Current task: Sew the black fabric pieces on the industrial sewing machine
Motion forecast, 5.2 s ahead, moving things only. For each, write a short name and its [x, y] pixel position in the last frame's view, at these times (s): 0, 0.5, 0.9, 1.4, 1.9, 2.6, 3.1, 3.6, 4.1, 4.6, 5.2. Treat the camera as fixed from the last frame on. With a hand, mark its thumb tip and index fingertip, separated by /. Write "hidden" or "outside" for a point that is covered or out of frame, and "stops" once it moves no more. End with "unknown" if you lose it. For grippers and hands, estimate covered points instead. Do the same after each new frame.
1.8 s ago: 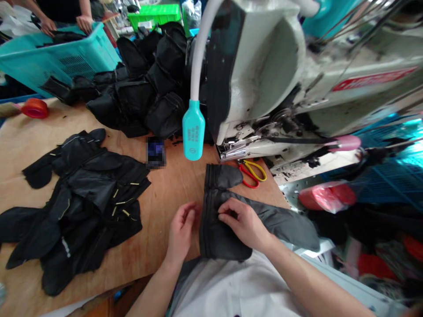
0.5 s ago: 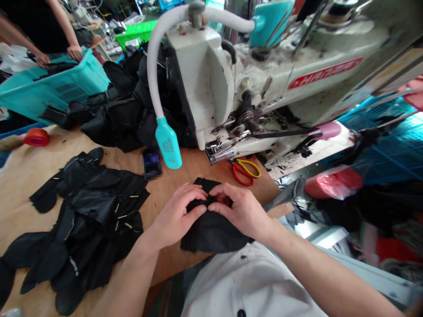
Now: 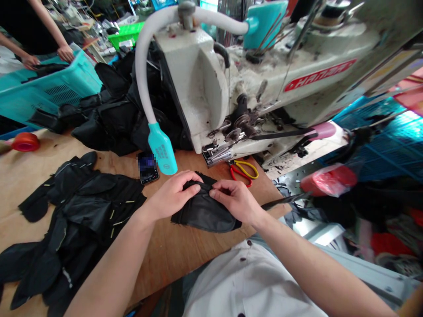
black fabric pouch piece: [205, 207] [209, 180] [209, 177] [216, 179] [228, 202] [218, 192] [221, 192] [223, 197] [219, 195] [212, 182] [218, 185]
left hand: [200, 185]/[203, 184] [206, 156]/[201, 148] [208, 149]/[198, 142] [209, 186]/[217, 173] [202, 178]/[212, 175] [204, 165]/[209, 162] [204, 164]/[207, 161] [205, 167]/[208, 163] [203, 172]/[208, 163] [201, 184]/[209, 171] [211, 169]/[212, 163]
right hand: [210, 192]/[212, 199] [209, 164]/[213, 173] [208, 159]/[212, 168] [216, 178]/[219, 178] [217, 182]/[219, 181] [208, 168]/[212, 168] [209, 169]/[212, 169] [209, 168]/[211, 170] [209, 168]/[211, 170] [214, 172]/[211, 175] [213, 167]/[211, 171]

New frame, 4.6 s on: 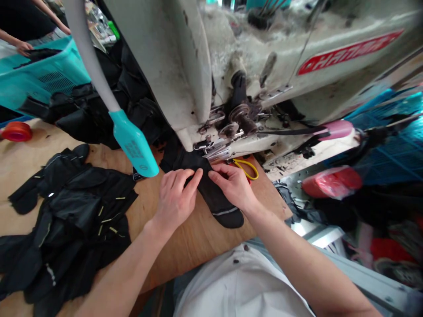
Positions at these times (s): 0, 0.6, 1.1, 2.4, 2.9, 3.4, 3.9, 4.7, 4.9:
black fabric pouch piece: [205, 183] [212, 187] [206, 175] [204, 176] [200, 169] [199, 169] [196, 162] [188, 161] [187, 161]
left hand: [193, 185]/[202, 171] [204, 169]/[207, 161] [197, 182]/[208, 172] [196, 167]/[204, 162] [193, 161]/[200, 158] [190, 161]/[198, 158] [175, 172]/[189, 162] [206, 170]/[208, 166] [206, 177]/[208, 167]
right hand: [208, 172]/[205, 176] [207, 167]/[204, 171] [208, 182]/[208, 181] [203, 172]/[204, 171] [201, 164]/[204, 169] [200, 164]/[204, 169] [199, 165]/[204, 170] [202, 171]/[205, 171] [205, 176]/[206, 177]

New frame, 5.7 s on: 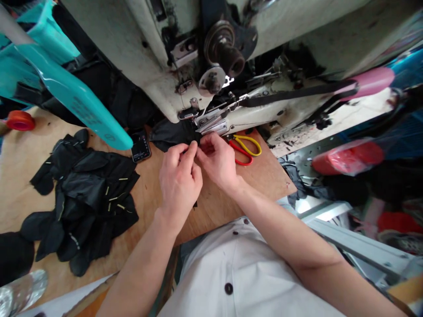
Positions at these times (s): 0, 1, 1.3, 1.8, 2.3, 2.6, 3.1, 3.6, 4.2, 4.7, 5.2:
black fabric pouch piece: [180, 136] [181, 136] [180, 134] [184, 133] [185, 130] [190, 131] [195, 144] [196, 135] [189, 141] [188, 138] [189, 144]
left hand: [190, 163]/[196, 142] [188, 157]/[198, 141] [193, 159]/[197, 134] [192, 154]/[200, 140] [190, 149]/[195, 136] [193, 149]/[201, 138] [195, 153]/[203, 149] [198, 152]/[204, 150] [189, 162]/[201, 152] [192, 158]/[203, 148] [185, 136]/[192, 131]
right hand: [196, 147]/[200, 148] [199, 151]/[199, 151] [200, 143]/[199, 145] [199, 149]/[198, 150] [195, 147]/[199, 148] [204, 148]/[201, 149] [207, 158]/[204, 152] [205, 156]/[206, 153] [208, 157]/[204, 155] [206, 157]/[205, 153] [197, 140]/[201, 144]

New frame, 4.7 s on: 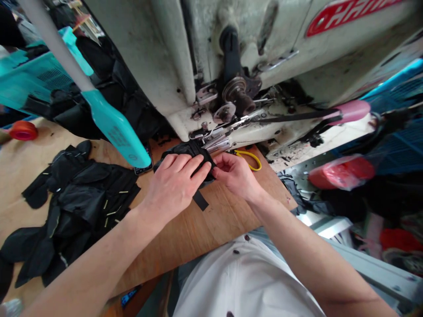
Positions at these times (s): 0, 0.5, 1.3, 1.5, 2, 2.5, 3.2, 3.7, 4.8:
black fabric pouch piece: [194, 154] [195, 160] [194, 158] [195, 159] [196, 158] [201, 161] [183, 155] [180, 153] [194, 163]
left hand: [198, 174]/[209, 163] [192, 152]/[198, 148] [188, 150]/[196, 145] [187, 150]/[197, 146] [188, 152]/[195, 148] [188, 157]/[196, 151] [195, 171]/[202, 153] [202, 166]/[206, 151] [185, 156]/[192, 146]
right hand: [211, 172]/[210, 168] [202, 156]/[206, 159] [200, 154]/[205, 159] [200, 153]/[205, 159] [200, 155]/[206, 158] [204, 167]/[203, 159] [207, 167]/[207, 163] [206, 162]/[205, 157] [207, 178]/[195, 175]

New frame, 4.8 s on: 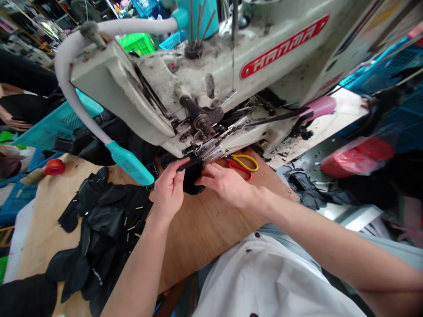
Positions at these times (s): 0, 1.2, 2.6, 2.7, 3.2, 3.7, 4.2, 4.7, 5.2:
left hand: [183, 170]/[188, 161] [194, 179]/[202, 166] [191, 171]/[199, 164] [191, 169]/[199, 163] [187, 166]/[193, 156] [187, 169]/[196, 164] stops
right hand: [206, 185]/[195, 184] [201, 169]/[202, 167] [203, 170]/[202, 169] [202, 168]/[202, 167] [197, 167]/[203, 165] [203, 173]/[205, 171] [201, 170]/[200, 169] [200, 166]/[201, 167] [200, 173]/[203, 168]

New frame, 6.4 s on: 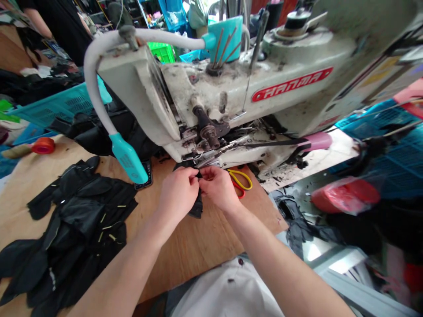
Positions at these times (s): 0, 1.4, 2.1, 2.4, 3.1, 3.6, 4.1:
black fabric pouch piece: [197, 192] [182, 183] [183, 183] [184, 183] [184, 185] [182, 177] [182, 177]
left hand: [192, 178]/[199, 173] [172, 182]/[169, 171] [176, 184]/[171, 171] [176, 186]/[170, 173] [174, 187]/[169, 175] [173, 183]/[166, 172] [174, 183]/[165, 172]
right hand: [199, 182]/[198, 177] [190, 185]/[197, 185] [190, 185]/[198, 186] [191, 186]/[199, 188] [192, 186]/[200, 188] [189, 174]/[199, 177] [192, 177]/[204, 183]

